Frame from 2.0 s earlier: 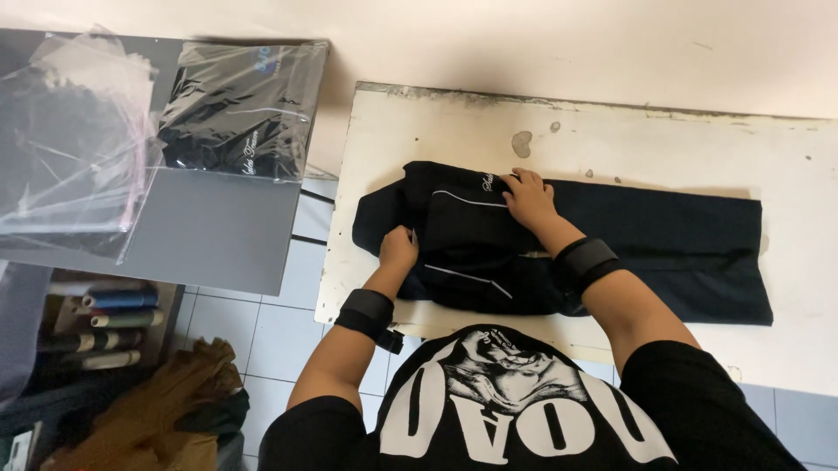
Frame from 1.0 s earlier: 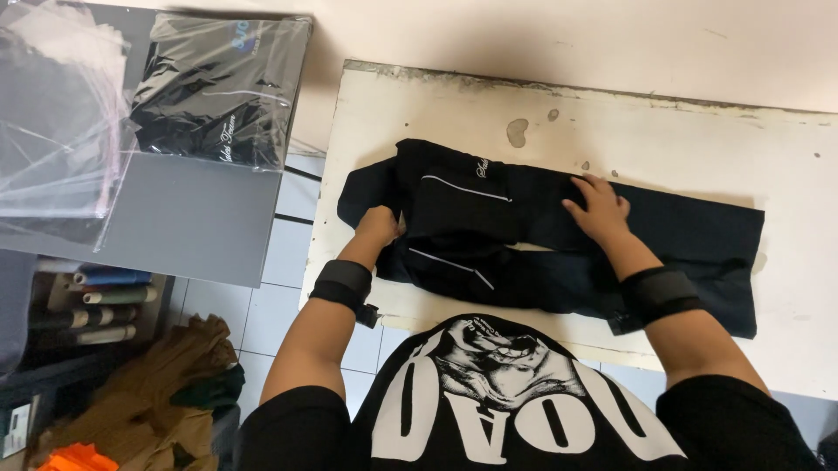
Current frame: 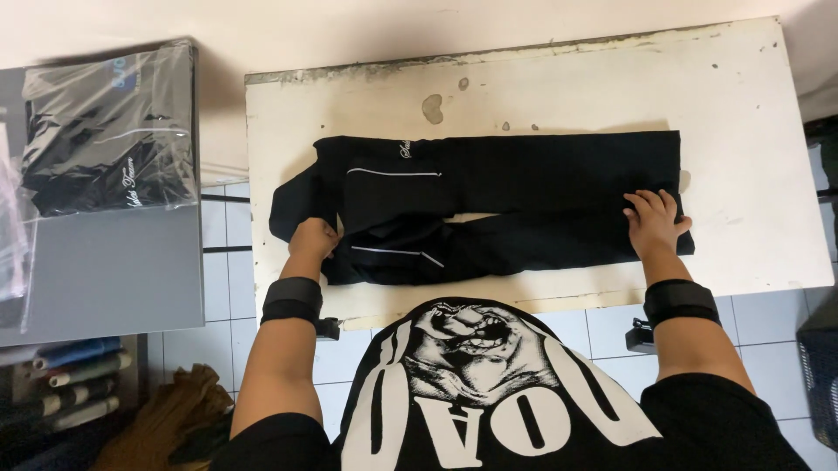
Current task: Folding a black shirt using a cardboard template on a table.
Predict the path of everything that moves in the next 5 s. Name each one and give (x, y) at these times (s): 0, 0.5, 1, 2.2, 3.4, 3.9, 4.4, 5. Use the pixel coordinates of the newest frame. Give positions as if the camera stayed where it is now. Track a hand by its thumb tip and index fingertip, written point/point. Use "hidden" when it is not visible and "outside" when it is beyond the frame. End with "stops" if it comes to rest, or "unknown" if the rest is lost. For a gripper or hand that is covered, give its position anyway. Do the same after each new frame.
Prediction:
black collared shirt with white piping: (484, 203) (488, 199) (498, 204) (492, 195) (505, 193) (513, 187) (530, 188) (520, 188)
tan cardboard folding template: (471, 217) (472, 215) (476, 215) (472, 207) (486, 206) hidden hidden hidden
left hand: (338, 236)/(335, 238) (338, 234)/(332, 237) (345, 291)/(338, 274) (348, 220)/(345, 222) (402, 231)/(390, 213) (406, 165)/(394, 164) (425, 212)/(427, 191) (408, 268)/(426, 265)
right hand: (629, 212)/(626, 200) (629, 196)/(641, 181) (552, 227)/(552, 199) (548, 213)/(549, 185) (438, 252)/(437, 220) (419, 268)/(414, 242) (464, 225)/(476, 211) (461, 229)/(460, 209)

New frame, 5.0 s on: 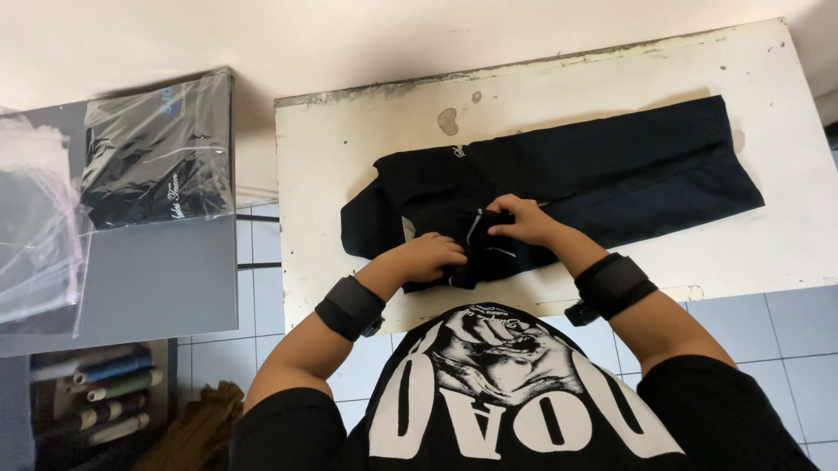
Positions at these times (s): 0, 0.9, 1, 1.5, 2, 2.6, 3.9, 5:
black collared shirt with white piping: (550, 190) (554, 185) (556, 189) (558, 194) (568, 193) (551, 194) (540, 203) (554, 194)
tan cardboard folding template: hidden hidden hidden hidden hidden (384, 217) outside (146, 225)
left hand: (441, 272)/(458, 268) (456, 234)/(461, 202) (448, 239)/(450, 206) (408, 235)/(399, 230) (413, 225)/(406, 234) (377, 220)/(368, 222) outside (284, 285)/(287, 272)
right hand: (492, 233)/(490, 213) (474, 237)/(468, 202) (472, 251)/(465, 217) (475, 251)/(463, 219) (466, 257)/(448, 223) (459, 261)/(445, 223) (470, 265)/(455, 226) (543, 222)/(551, 191)

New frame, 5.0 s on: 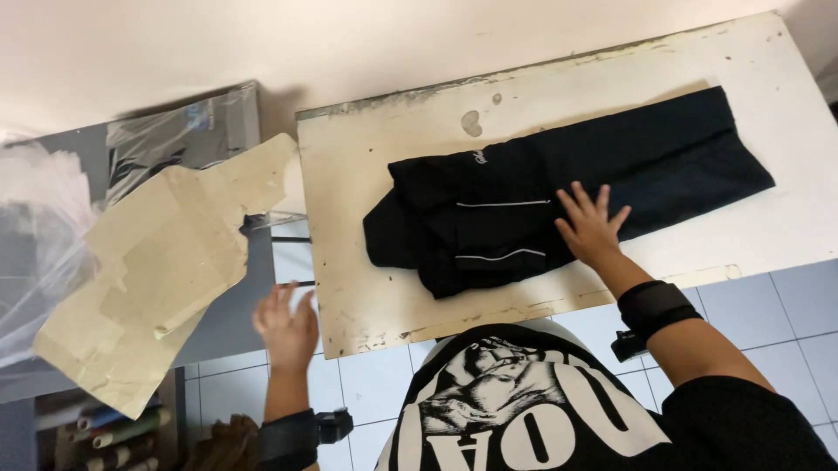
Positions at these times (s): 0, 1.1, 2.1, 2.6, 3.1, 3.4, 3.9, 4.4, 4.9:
black collared shirt with white piping: (563, 194) (556, 243) (565, 227) (569, 228) (558, 224) (567, 219) (573, 213) (582, 218) (567, 224)
left hand: (308, 306)/(310, 292) (373, 290)/(363, 285) (450, 292)/(453, 278) (482, 299)/(478, 282) (465, 261)/(483, 242) (458, 261)/(469, 231) (479, 249)/(477, 209) (457, 250)/(446, 196) (450, 232)/(450, 188)
right hand: (556, 222)/(560, 192) (728, 251)/(736, 221) (561, 295)/(548, 287) (530, 225)/(530, 203) (547, 241)/(555, 202) (548, 235)/(531, 216) (511, 255)/(505, 214) (591, 220)/(598, 183) (771, 219)/(802, 235)

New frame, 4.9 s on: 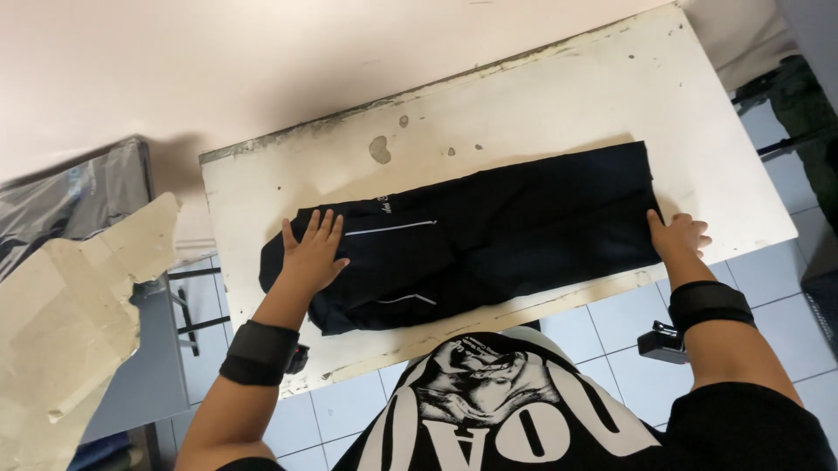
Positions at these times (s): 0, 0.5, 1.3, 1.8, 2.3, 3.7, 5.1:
black collared shirt with white piping: (465, 238) (417, 248) (369, 244) (370, 243) (390, 241) (433, 256) (429, 244)
left hand: (345, 262)/(339, 217) (454, 281)/(442, 239) (517, 295)/(488, 259) (487, 283)/(479, 287) (449, 277)/(448, 274) (461, 345)/(486, 317) (372, 251)/(360, 253)
right hand: (652, 214)/(682, 226) (570, 203)/(578, 199) (468, 202)/(475, 170) (483, 156)/(475, 142) (491, 180)/(491, 173) (566, 223)/(524, 230) (466, 204)/(482, 200)

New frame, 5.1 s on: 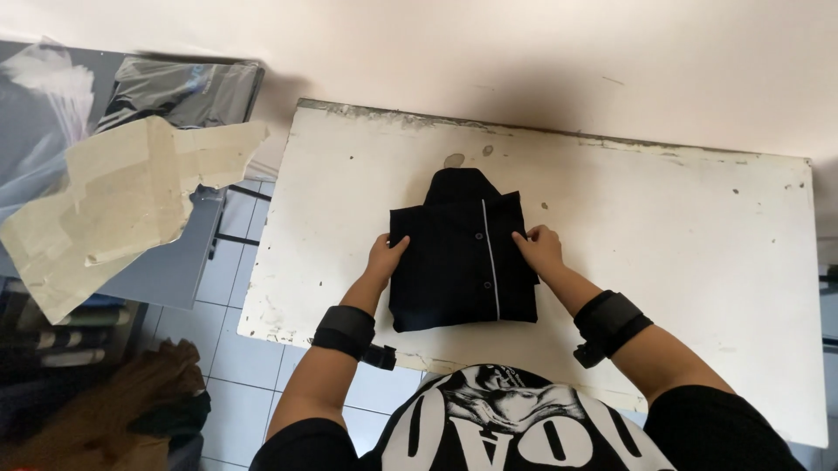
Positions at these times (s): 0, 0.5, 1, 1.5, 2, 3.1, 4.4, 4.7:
black collared shirt with white piping: (462, 255) (463, 242) (469, 230) (473, 231) (480, 234) (514, 247) (476, 257) (473, 260)
left hand: (409, 236)/(395, 234) (409, 248)/(394, 243) (414, 235)/(407, 232) (440, 255)/(442, 205) (418, 233)/(416, 204) (430, 274)/(428, 262) (419, 273)/(413, 276) (424, 287)/(415, 292)
right hand: (514, 234)/(530, 237) (517, 244)/(525, 248) (527, 239)/(540, 228) (487, 225)/(492, 193) (460, 310)/(438, 257) (565, 279)/(558, 275) (530, 313)/(528, 299) (529, 311)/(535, 303)

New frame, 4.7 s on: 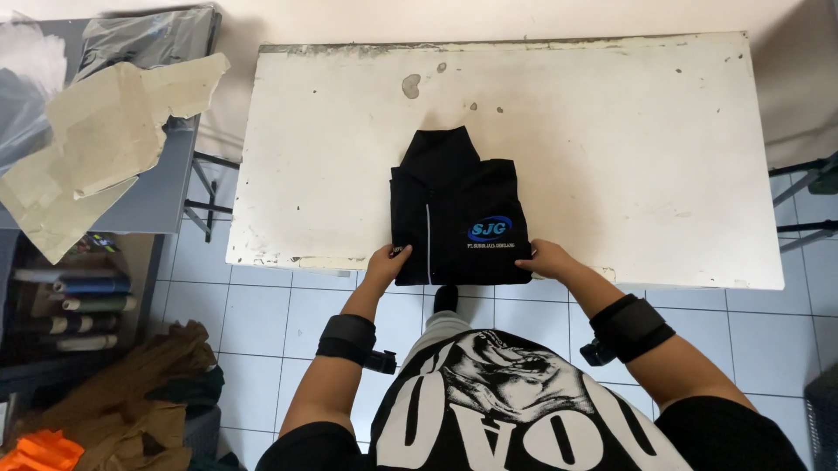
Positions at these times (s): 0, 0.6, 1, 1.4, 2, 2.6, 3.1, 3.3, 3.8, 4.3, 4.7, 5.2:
black collared shirt with white piping: (457, 216) (477, 225) (487, 232) (484, 232) (484, 232) (479, 239) (472, 232) (474, 228) (487, 236) (483, 236) (558, 179) (482, 201)
left hand: (410, 247)/(404, 254) (427, 252)/(428, 253) (418, 225)/(415, 225) (422, 197)/(428, 201) (416, 189)/(423, 194) (418, 188)/(425, 198) (432, 223)/(417, 185) (438, 278)/(433, 213) (410, 246)/(397, 209) (439, 228)/(432, 225) (415, 199)/(405, 187) (396, 210)/(389, 200)
right hand: (517, 259)/(524, 252) (516, 185)/(526, 190) (528, 191)/(530, 191) (529, 189)/(525, 185) (530, 233)/(540, 236) (535, 274)/(560, 273) (485, 270)/(493, 221) (473, 292)/(467, 238) (534, 277)/(552, 233) (517, 239)/(518, 227) (578, 199)/(578, 156) (485, 261)/(467, 246)

